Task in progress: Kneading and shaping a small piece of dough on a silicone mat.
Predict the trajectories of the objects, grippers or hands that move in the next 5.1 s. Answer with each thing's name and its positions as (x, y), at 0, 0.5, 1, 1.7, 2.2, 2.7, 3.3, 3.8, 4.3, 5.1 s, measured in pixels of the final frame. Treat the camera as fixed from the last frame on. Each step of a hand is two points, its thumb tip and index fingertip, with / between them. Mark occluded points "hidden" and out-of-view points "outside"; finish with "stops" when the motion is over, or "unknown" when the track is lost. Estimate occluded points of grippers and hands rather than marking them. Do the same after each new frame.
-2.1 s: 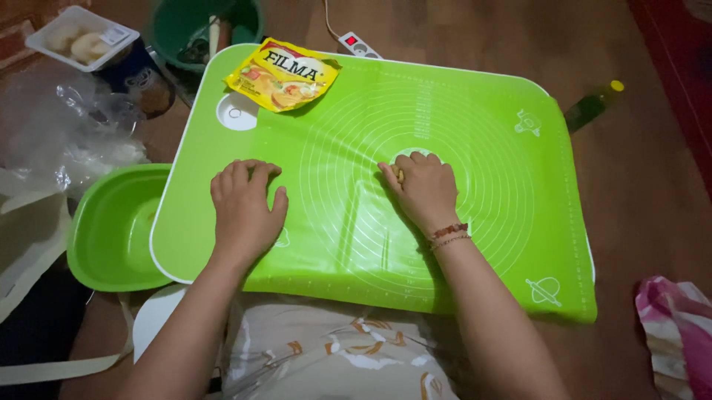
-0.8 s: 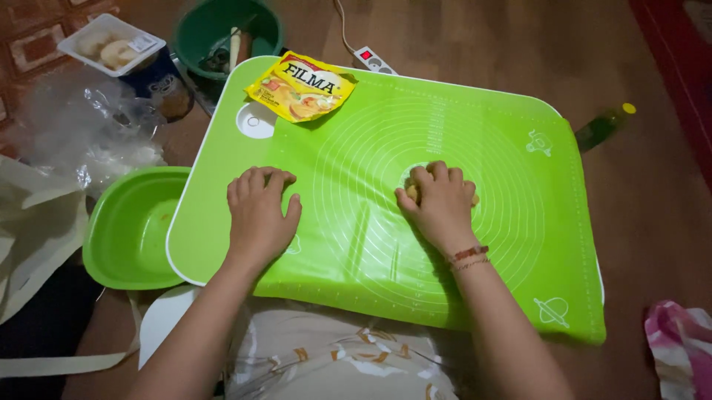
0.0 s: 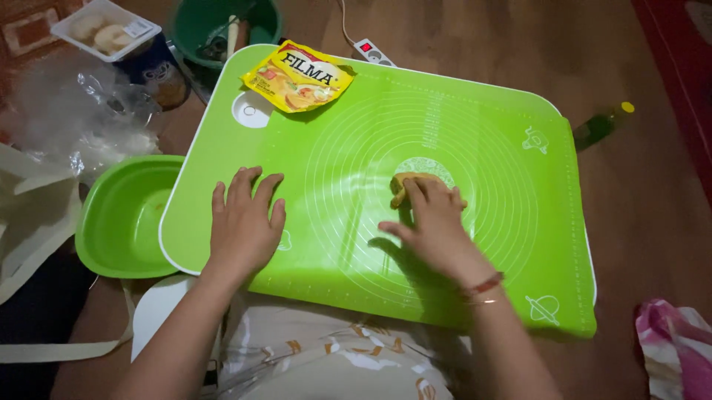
small piece of yellow dough: (423, 186) (426, 195) (500, 166) (450, 169) (420, 171) stops
right hand: (381, 225)/(407, 179) (391, 197)/(400, 180) (513, 138)/(502, 158) (373, 202)/(410, 178) (397, 162)/(418, 181) (389, 179)/(427, 137) (394, 155)/(403, 171) (372, 200)/(401, 165) (380, 165)/(401, 163) (414, 165)/(423, 173)

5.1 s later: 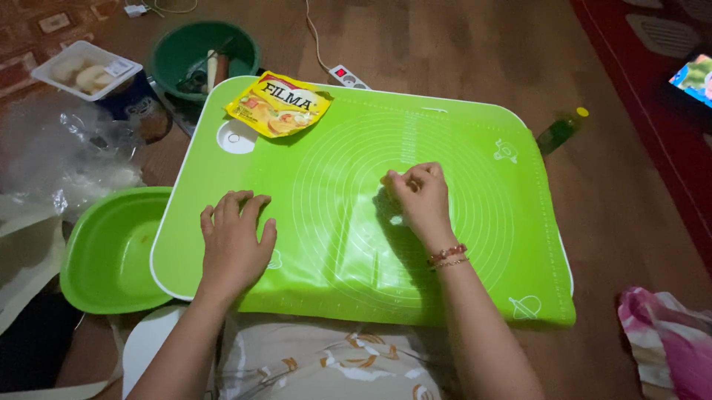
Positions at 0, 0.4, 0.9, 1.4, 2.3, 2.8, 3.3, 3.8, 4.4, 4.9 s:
small piece of yellow dough: (398, 181) (396, 185) (394, 190) (391, 195) (435, 154) (392, 201) (394, 194) (396, 187) (402, 189) (394, 190)
right hand: (393, 174)/(402, 181) (348, 191)/(377, 191) (374, 168)/(383, 190) (366, 188)/(395, 186) (408, 142)/(413, 158) (381, 171)/(413, 155) (387, 183)/(398, 182) (392, 177)/(398, 192) (381, 223)/(391, 199) (374, 199)/(393, 176)

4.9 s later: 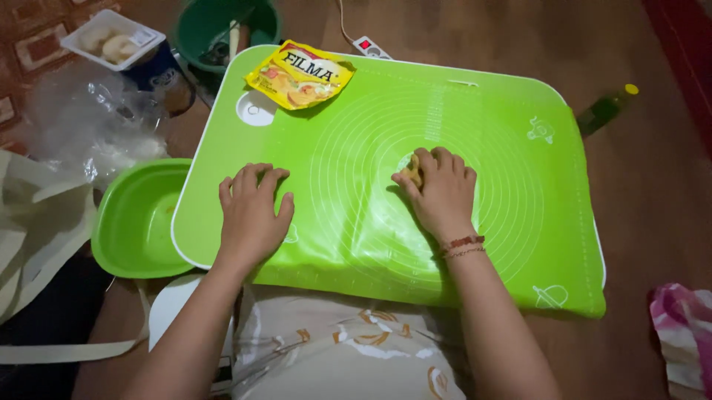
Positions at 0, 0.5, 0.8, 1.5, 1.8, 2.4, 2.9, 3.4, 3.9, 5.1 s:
small piece of yellow dough: (415, 172) (421, 167) (428, 160) (406, 185) (432, 166) (416, 153) (409, 149) (403, 160) (416, 167) (394, 165)
left hand: (289, 200)/(282, 175) (289, 200)/(282, 176) (288, 198)/(282, 174) (289, 198)/(282, 174) (288, 200)/(281, 175) (430, 165)/(417, 150) (405, 165)/(403, 129) (388, 131)/(414, 157) (398, 139)/(434, 149) (408, 143)/(399, 148)
right hand: (394, 180)/(415, 158) (407, 162)/(421, 182) (402, 184)/(433, 154) (392, 190)/(407, 174) (425, 170)/(428, 178) (438, 154)/(434, 138) (403, 158)/(404, 137) (391, 171)/(421, 117) (427, 151)/(410, 143) (363, 213)/(418, 118)

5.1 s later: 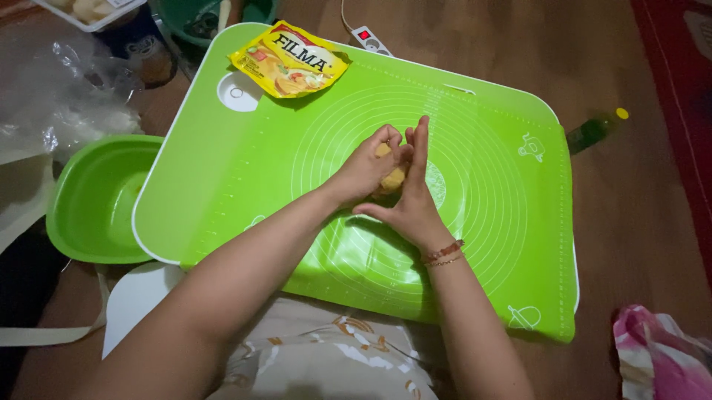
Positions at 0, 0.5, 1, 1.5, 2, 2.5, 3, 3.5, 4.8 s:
small piece of yellow dough: (390, 172) (411, 169) (426, 170) (397, 163) (406, 186) (431, 182) (398, 161) hidden (398, 175)
left hand: (407, 150)/(396, 153) (385, 130)/(401, 114) (429, 190)/(431, 127) (419, 162)/(418, 151) (382, 136)/(422, 133) (434, 189)/(427, 141) (408, 142)/(415, 149) (422, 203)/(419, 200) (468, 157)/(458, 109)
right hand: (353, 219)/(423, 127) (394, 174)/(397, 142) (442, 160)/(440, 137) (426, 193)/(442, 129) (426, 195)/(416, 137) (470, 157)/(437, 176) (434, 194)/(444, 123) (495, 162)/(498, 125) (528, 162)/(513, 142)

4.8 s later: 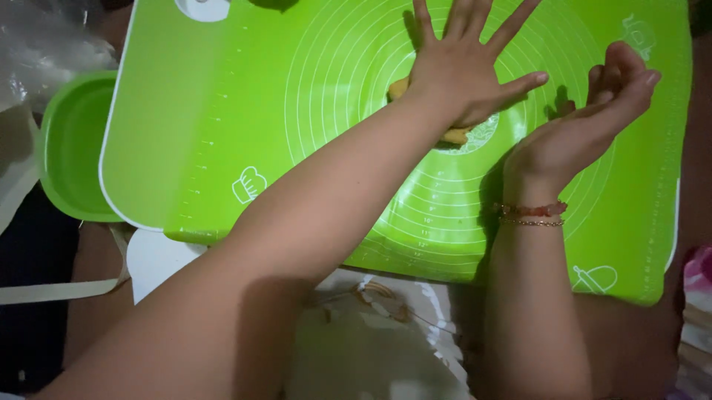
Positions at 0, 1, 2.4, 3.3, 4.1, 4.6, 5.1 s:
small piece of yellow dough: (428, 112) (459, 105) (448, 127) (448, 127) (426, 98) (453, 120) (440, 126)
yellow Filma margarine packet: outside outside outside (55, 127) (46, 143) stops
left hand: (540, 81)/outside (504, 163)/(524, 64) outside (11, 155)/outside (529, 134)/(552, 73) (470, 83)/(477, 15) (430, 107)/(425, 30)
right hand: (649, 89)/(623, 50) (657, 90)/(619, 50) (630, 100)/(606, 88) (561, 91)/(564, 95) (630, 68)/(595, 49) (553, 71)/(544, 57) (461, 109)/(489, 68)

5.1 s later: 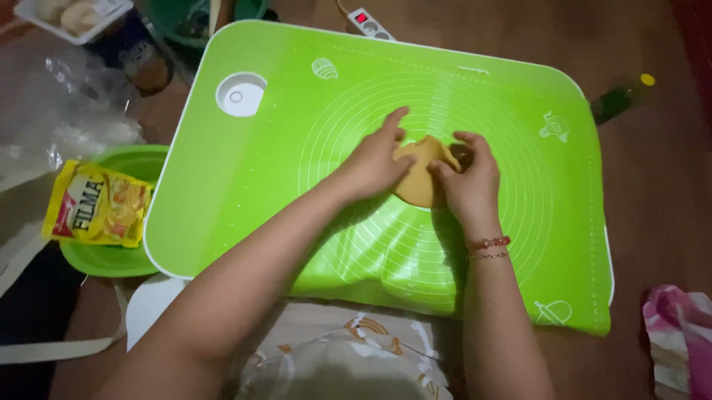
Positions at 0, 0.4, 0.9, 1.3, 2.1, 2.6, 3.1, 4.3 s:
small piece of yellow dough: (424, 173) (413, 173) (397, 212) (413, 146) (420, 170) (409, 161) (394, 131) (419, 155)
left hand: (417, 160)/(409, 111) (398, 133)/(405, 141) (400, 198)/(404, 172) (432, 154)/(427, 107) (403, 128)/(439, 148) (405, 131)/(428, 136) (357, 173)/(373, 126) (417, 136)/(420, 104)
right hand: (438, 161)/(454, 134) (440, 178)/(432, 161) (413, 221)/(419, 199) (462, 151)/(460, 126) (458, 135)/(427, 139) (428, 156)/(421, 127) (345, 197)/(364, 121) (451, 149)/(451, 113)

